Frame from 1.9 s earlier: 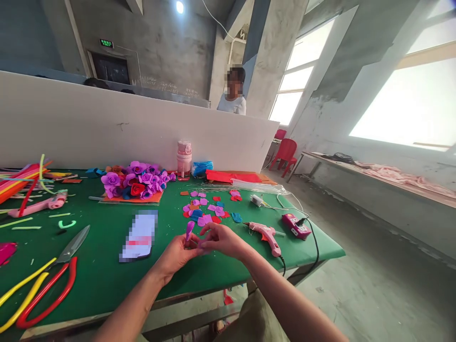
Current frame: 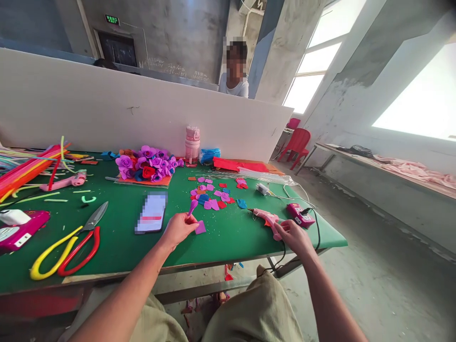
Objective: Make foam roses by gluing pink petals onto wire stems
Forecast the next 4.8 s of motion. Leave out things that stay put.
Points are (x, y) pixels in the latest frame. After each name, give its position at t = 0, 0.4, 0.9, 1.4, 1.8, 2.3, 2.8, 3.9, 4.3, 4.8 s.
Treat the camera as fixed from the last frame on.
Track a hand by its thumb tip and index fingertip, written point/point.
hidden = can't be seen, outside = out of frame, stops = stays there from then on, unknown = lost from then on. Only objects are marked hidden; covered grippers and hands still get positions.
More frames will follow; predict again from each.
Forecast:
pink hot glue gun: (269, 219) (269, 218) (260, 216) (227, 224) (219, 226) (216, 225) stops
right hand: (275, 223)/(280, 228) (271, 223)/(276, 230) (260, 224)/(255, 225) (230, 233)/(232, 241) (223, 238)/(226, 244) (220, 236)/(222, 241) (219, 237)/(217, 236) stops

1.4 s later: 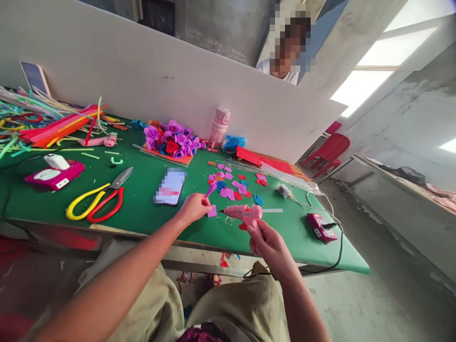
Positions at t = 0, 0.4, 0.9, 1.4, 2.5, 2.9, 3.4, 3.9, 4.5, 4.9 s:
pink hot glue gun: (244, 215) (233, 215) (229, 214) (227, 213) (226, 213) (226, 212) (228, 211) stops
right hand: (248, 225)/(246, 233) (237, 227)/(238, 234) (235, 225)/(235, 231) (233, 225)/(231, 224) (232, 225)/(233, 230) (233, 224)/(232, 227) (234, 223)/(233, 226) (234, 221)/(233, 225) (235, 220)/(232, 219) (235, 220)/(232, 217)

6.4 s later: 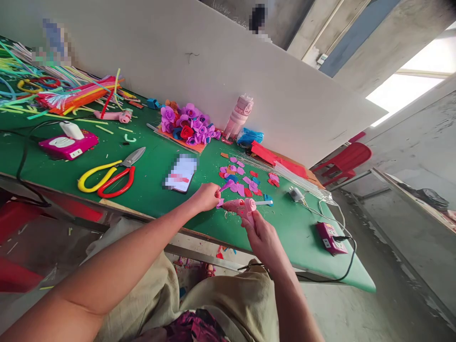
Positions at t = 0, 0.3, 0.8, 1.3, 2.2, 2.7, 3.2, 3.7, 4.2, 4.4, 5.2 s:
purple-pink foam petal: (220, 202) (220, 203) (220, 203) (220, 202) (220, 202) (220, 203) (220, 203) (220, 203) (220, 203) (221, 203) (229, 208)
pink hot glue gun: (242, 207) (245, 206) (246, 207) (239, 207) (242, 206) (244, 205) (245, 205) (246, 206) (245, 205) (250, 206) (300, 217)
left hand: (215, 200)/(219, 202) (215, 200)/(218, 202) (215, 200)/(218, 202) (216, 201)/(219, 202) (217, 201)/(219, 203) (216, 200)/(219, 202) (215, 201)/(219, 203) (216, 200)/(219, 202) (215, 201)/(219, 202) (215, 201)/(219, 202) (232, 205)/(226, 203)
right hand: (245, 218)/(245, 225) (249, 218)/(248, 223) (250, 219)/(249, 225) (244, 219)/(242, 223) (246, 218)/(244, 222) (247, 218)/(247, 223) (248, 216)/(248, 223) (249, 215)/(249, 222) (250, 215)/(250, 220) (254, 215)/(254, 223) (302, 218)/(303, 228)

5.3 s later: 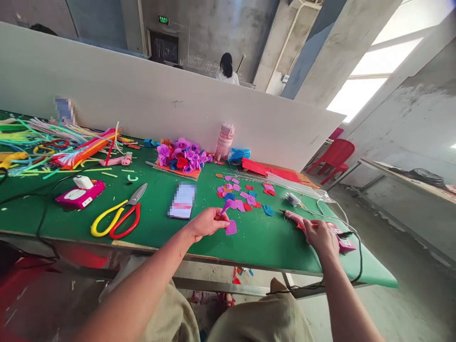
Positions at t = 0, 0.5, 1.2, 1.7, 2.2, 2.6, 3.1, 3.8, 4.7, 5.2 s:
purple-pink foam rosebud on wire stem: (227, 206) (226, 205) (225, 199) (229, 199) (234, 206) (237, 208) stops
purple-pink foam petal: (231, 227) (230, 225) (239, 208) (239, 205) stops
left hand: (234, 224)/(227, 223) (231, 222)/(227, 223) (222, 208)/(224, 212) (228, 209)/(224, 212) (236, 218)/(230, 218) (238, 220)/(232, 220) stops
right hand: (304, 219)/(306, 224) (235, 219)/(228, 226) (242, 210)/(243, 214) (246, 204)/(245, 209) stops

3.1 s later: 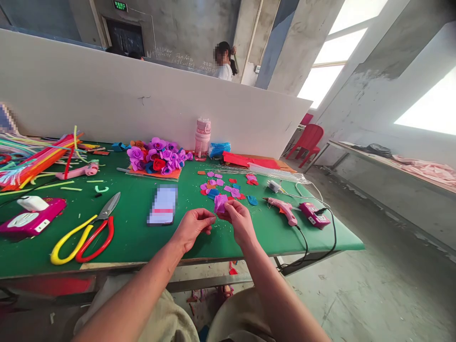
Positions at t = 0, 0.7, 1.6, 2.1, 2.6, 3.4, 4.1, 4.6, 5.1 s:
purple-pink foam rosebud on wire stem: (219, 205) (220, 205) (220, 205) (220, 204) (221, 204) (220, 204) (218, 204) (218, 211) (213, 215)
purple-pink foam petal: (221, 203) (221, 203) (221, 203) (222, 202) (222, 202) (222, 203) (220, 202) (218, 211) (214, 214)
left hand: (220, 219)/(215, 220) (221, 220)/(216, 221) (222, 219)/(216, 220) (223, 220)/(217, 221) (222, 219)/(217, 220) (221, 219)/(217, 219) (222, 218)/(218, 219) (208, 210)/(210, 209) (211, 214)/(210, 215)
right hand: (224, 202)/(225, 208) (226, 202)/(226, 208) (228, 201)/(227, 206) (226, 202)/(225, 208) (226, 202)/(224, 208) (223, 206)/(220, 206) (215, 212)/(219, 203) (217, 221)/(219, 210) (214, 223)/(213, 213)

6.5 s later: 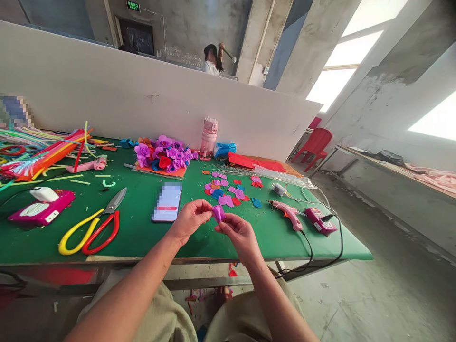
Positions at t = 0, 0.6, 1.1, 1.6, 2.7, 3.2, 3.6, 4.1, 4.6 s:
purple-pink foam rosebud on wire stem: (218, 214) (220, 209) (221, 209) (219, 210) (218, 204) stops
purple-pink foam petal: (219, 213) (220, 208) (221, 208) (219, 209) (218, 203) stops
left hand: (216, 213)/(214, 213) (223, 216)/(224, 216) (222, 215)/(224, 214) (220, 217)/(223, 216) (223, 216)/(223, 217) (222, 213)/(222, 216) (224, 216)/(221, 218) (222, 214)/(218, 216) (222, 215)/(222, 218)
right hand: (220, 223)/(218, 216) (224, 219)/(220, 213) (225, 218)/(224, 214) (223, 219)/(223, 214) (222, 217)/(222, 219) (225, 213)/(220, 207) (221, 218)/(217, 208) (216, 223)/(216, 205) (222, 209)/(214, 210)

